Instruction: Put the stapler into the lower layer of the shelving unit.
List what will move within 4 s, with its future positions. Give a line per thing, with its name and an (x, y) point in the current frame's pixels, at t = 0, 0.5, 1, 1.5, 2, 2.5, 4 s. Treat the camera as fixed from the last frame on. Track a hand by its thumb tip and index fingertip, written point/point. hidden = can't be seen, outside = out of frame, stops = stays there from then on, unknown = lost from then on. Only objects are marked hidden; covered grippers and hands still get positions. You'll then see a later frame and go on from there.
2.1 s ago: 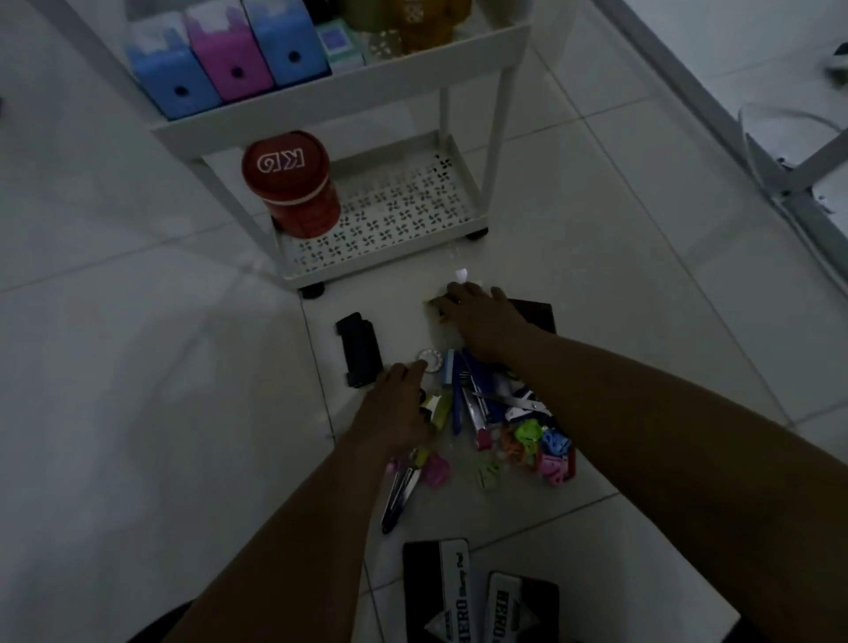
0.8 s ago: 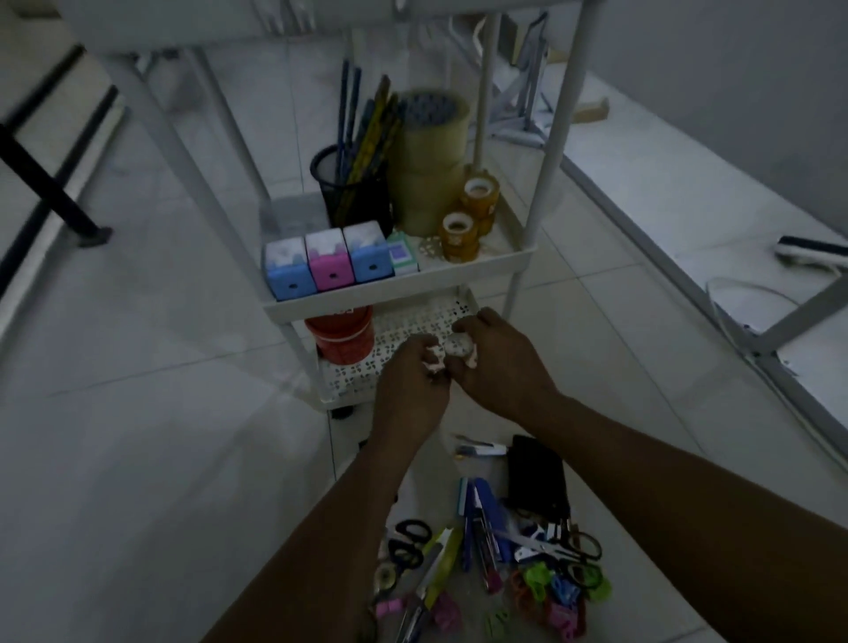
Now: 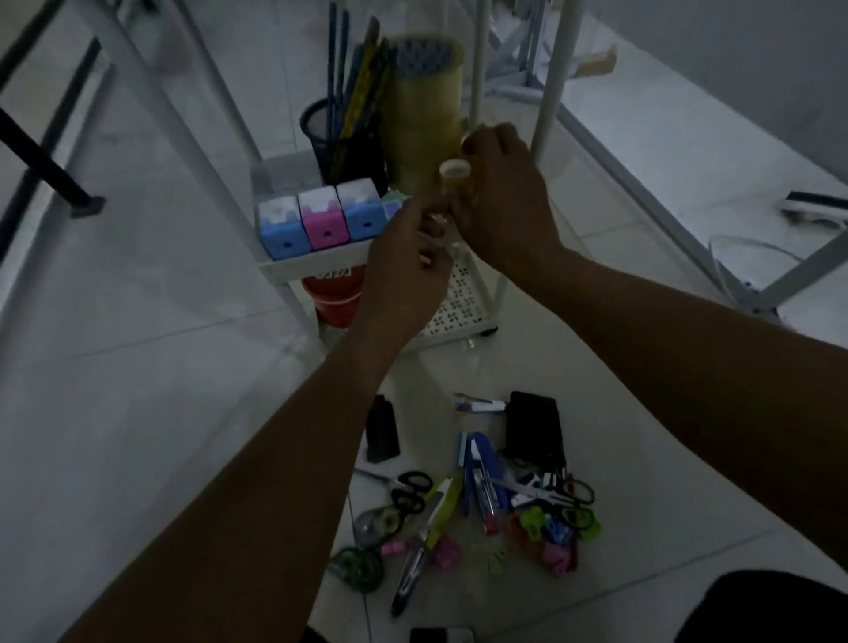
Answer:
large black hole punch: (534, 428) (534, 428) (516, 421) (461, 371) (438, 296) (421, 278) (435, 274)
small black hole punch: (382, 428) (378, 425) (381, 425) (417, 407) stops
left hand: (442, 243)/(445, 207) (388, 463)/(384, 427) (402, 432)/(373, 418) (426, 407)/(421, 415) (416, 410)/(396, 403) (434, 410)/(398, 393) (404, 409)/(396, 401)
right hand: (452, 185)/(467, 149) (483, 405)/(466, 364) (500, 422)/(538, 386) (444, 360)/(454, 334) (439, 272)/(431, 278) (423, 292)/(418, 258) (399, 342)/(409, 335)

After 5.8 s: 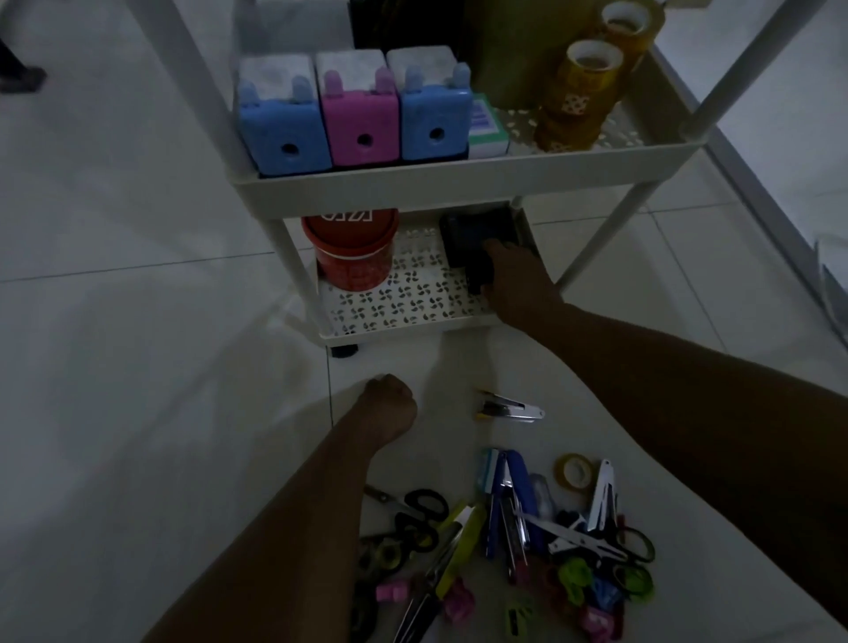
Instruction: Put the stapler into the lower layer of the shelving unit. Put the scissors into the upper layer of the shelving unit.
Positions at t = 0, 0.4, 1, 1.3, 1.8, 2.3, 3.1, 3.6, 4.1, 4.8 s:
small black hole punch: (485, 269) (505, 271) stops
Hero stamp pad box: hidden outside outside outside outside outside outside outside outside (451, 311)
Hero stamp pad box: hidden hidden outside outside outside outside outside outside outside (454, 334)
black-handled scissors: (412, 513) (412, 513) (412, 513) (415, 510) (420, 466) (416, 459) stops
yellow stapler: (456, 542) (456, 542) (456, 542) (456, 542) (454, 512) (470, 488) stops
left hand: (397, 397)/(404, 393) (403, 407)/(403, 397) (405, 482)/(419, 442) (372, 512)/(388, 479) (403, 520)/(399, 494) (412, 553)/(417, 531) (414, 542)/(419, 518) unknown
right hand: (488, 278)/(489, 237) (500, 303)/(487, 265) (550, 516)/(494, 467) (475, 513)/(455, 461) (470, 522)/(459, 484) (459, 633)/(433, 573) outside unknown

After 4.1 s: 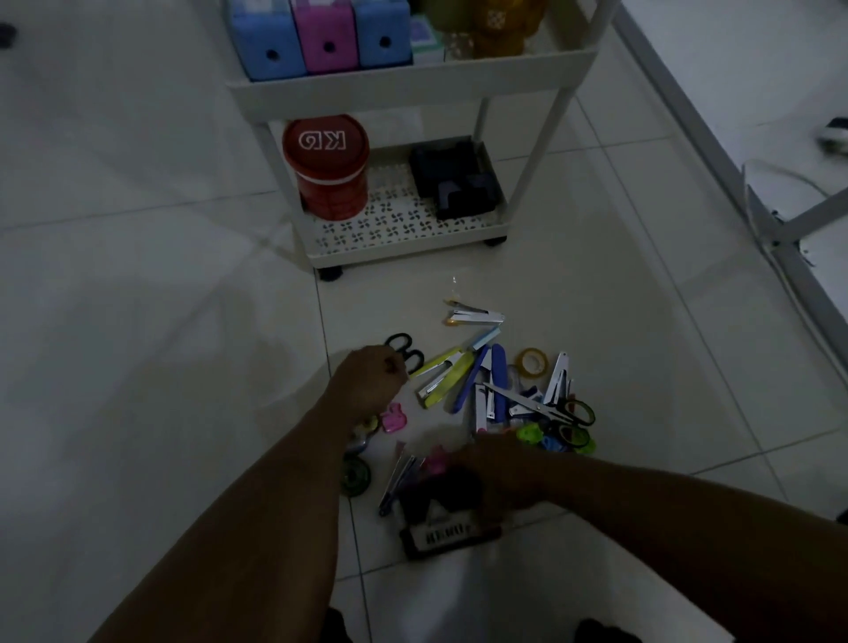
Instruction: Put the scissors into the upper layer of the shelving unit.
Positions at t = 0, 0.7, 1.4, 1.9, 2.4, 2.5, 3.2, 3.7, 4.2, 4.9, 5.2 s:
Hero stamp pad box: (448, 514) (420, 229) (398, 188) (391, 186) stops
Hero stamp pad box: (454, 541) (421, 244) (401, 199) stops
black-handled scissors: (401, 354) (401, 354) (401, 354) (401, 354) (401, 354) (401, 354) (401, 354) hidden hidden (423, 339) (423, 337)
left hand: (400, 369)/(399, 372) (402, 232)/(407, 231) (385, 219)/(394, 199) (389, 223)/(395, 200) (383, 221)/(387, 209) (384, 233)/(393, 228) (400, 389)/(363, 320) unknown
right hand: (475, 523)/(449, 482) (423, 224)/(424, 225) (398, 193)/(415, 193) (396, 200)/(427, 177) (399, 209)/(408, 210) (393, 222)/(403, 225) (427, 383)/(413, 312) unknown

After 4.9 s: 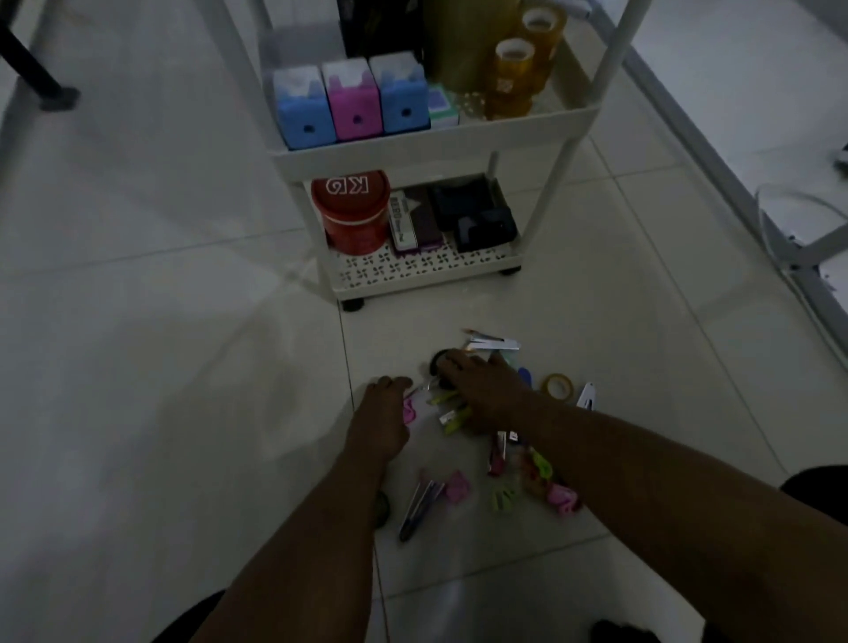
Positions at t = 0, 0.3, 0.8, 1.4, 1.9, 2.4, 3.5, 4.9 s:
black-handled scissors: (441, 369) (442, 366) (446, 366) (449, 369) (445, 369) (438, 381) (385, 406) (424, 370)
black and green scissors: (576, 443) (576, 443) (576, 443) (562, 434) (536, 419) (450, 368) (395, 414) (435, 374)
red box cutter: hidden hidden hidden hidden (585, 482) (585, 482) (585, 482) (609, 437)
green correction tape: (380, 509) (380, 509) hidden hidden hidden hidden (356, 512) (464, 468)
left hand: (403, 421)/(407, 379) (410, 426)/(414, 405) (476, 422)/(462, 366) (449, 384)/(431, 353) (421, 383)/(421, 364) (438, 384)/(444, 376) (384, 442)/(368, 407) (427, 404)/(434, 401)
right hand: (462, 419)/(440, 359) (467, 414)/(439, 373) (553, 388)/(605, 366) (541, 441)/(554, 428) (542, 419)/(534, 382) (461, 376)/(445, 352) (358, 549)/(343, 527) (586, 429)/(597, 440)

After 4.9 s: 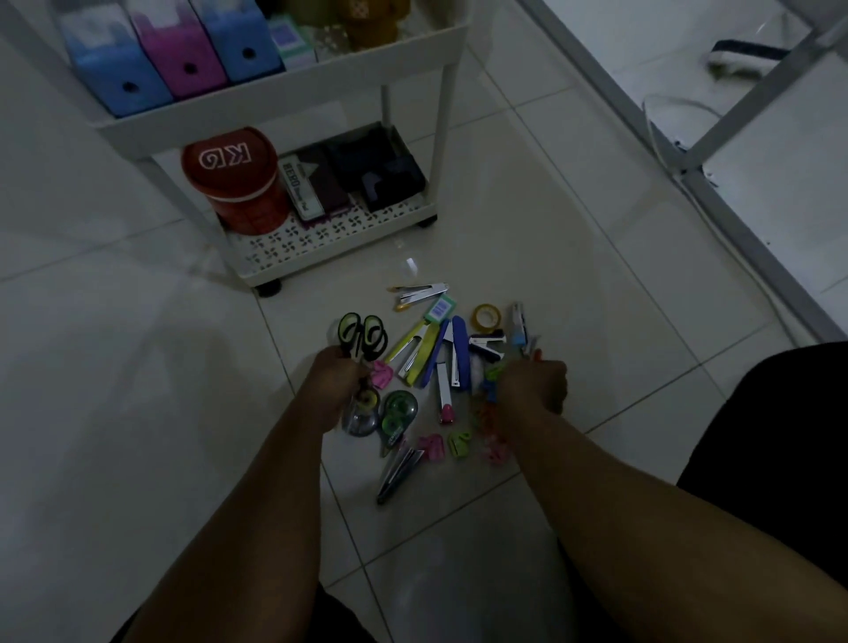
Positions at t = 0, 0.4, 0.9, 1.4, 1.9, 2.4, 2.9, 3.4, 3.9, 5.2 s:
black-handled scissors: (359, 338) (366, 335) (354, 344) (359, 340) (361, 332) (369, 322) (353, 278) (309, 92) outside hidden
black and green scissors: (368, 339) (377, 333) (365, 344) (369, 336) (376, 327) (381, 314) (371, 271) (334, 94) outside hidden
red box cutter: (537, 361) (374, 393) (363, 397) (373, 386) (377, 369) (393, 358) (406, 301) outside hidden hidden
green and clear box cutter: (478, 385) (478, 385) (478, 385) (471, 384) (380, 374) (401, 354) (413, 291) (405, 85) hidden hidden
left hand: (367, 371)/(373, 366) (391, 358)/(397, 355) (375, 363)/(379, 366) (386, 378)/(386, 353) (390, 354)/(393, 340) (387, 340)/(408, 339) (391, 308)/(400, 283) (349, 145)/(375, 97) outside unknown
right hand: (522, 358)/(534, 366) (397, 356)/(388, 351) (493, 392)/(502, 383) (461, 374)/(478, 377) (385, 362)/(380, 362) (394, 369)/(393, 366) (409, 304)/(398, 303) (391, 114)/(386, 137) unknown

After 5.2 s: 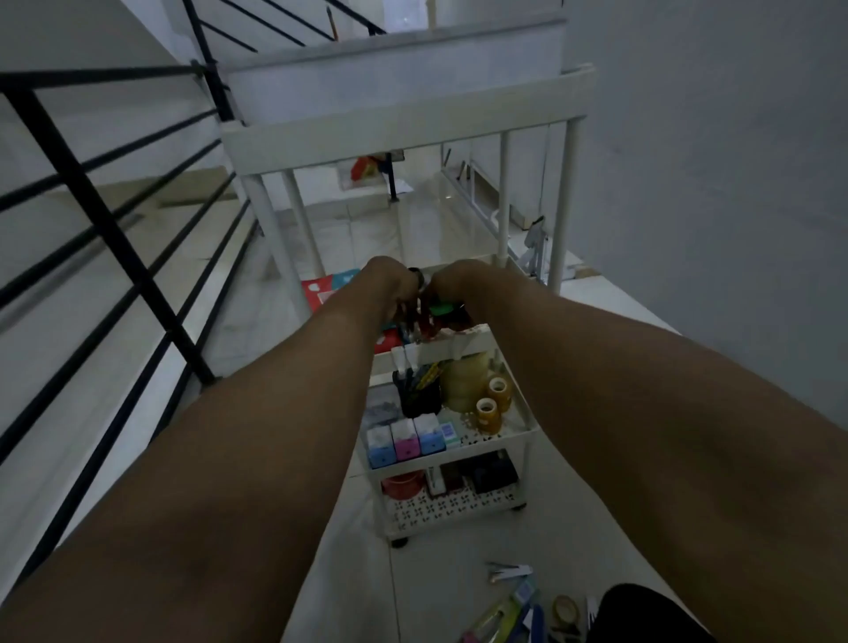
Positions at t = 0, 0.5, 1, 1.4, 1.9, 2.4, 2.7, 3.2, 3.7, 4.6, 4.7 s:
black staple remover: (564, 642) (564, 642) (564, 642) (564, 642) (564, 642) (564, 642) (564, 642) (564, 642) (564, 642) outside outside

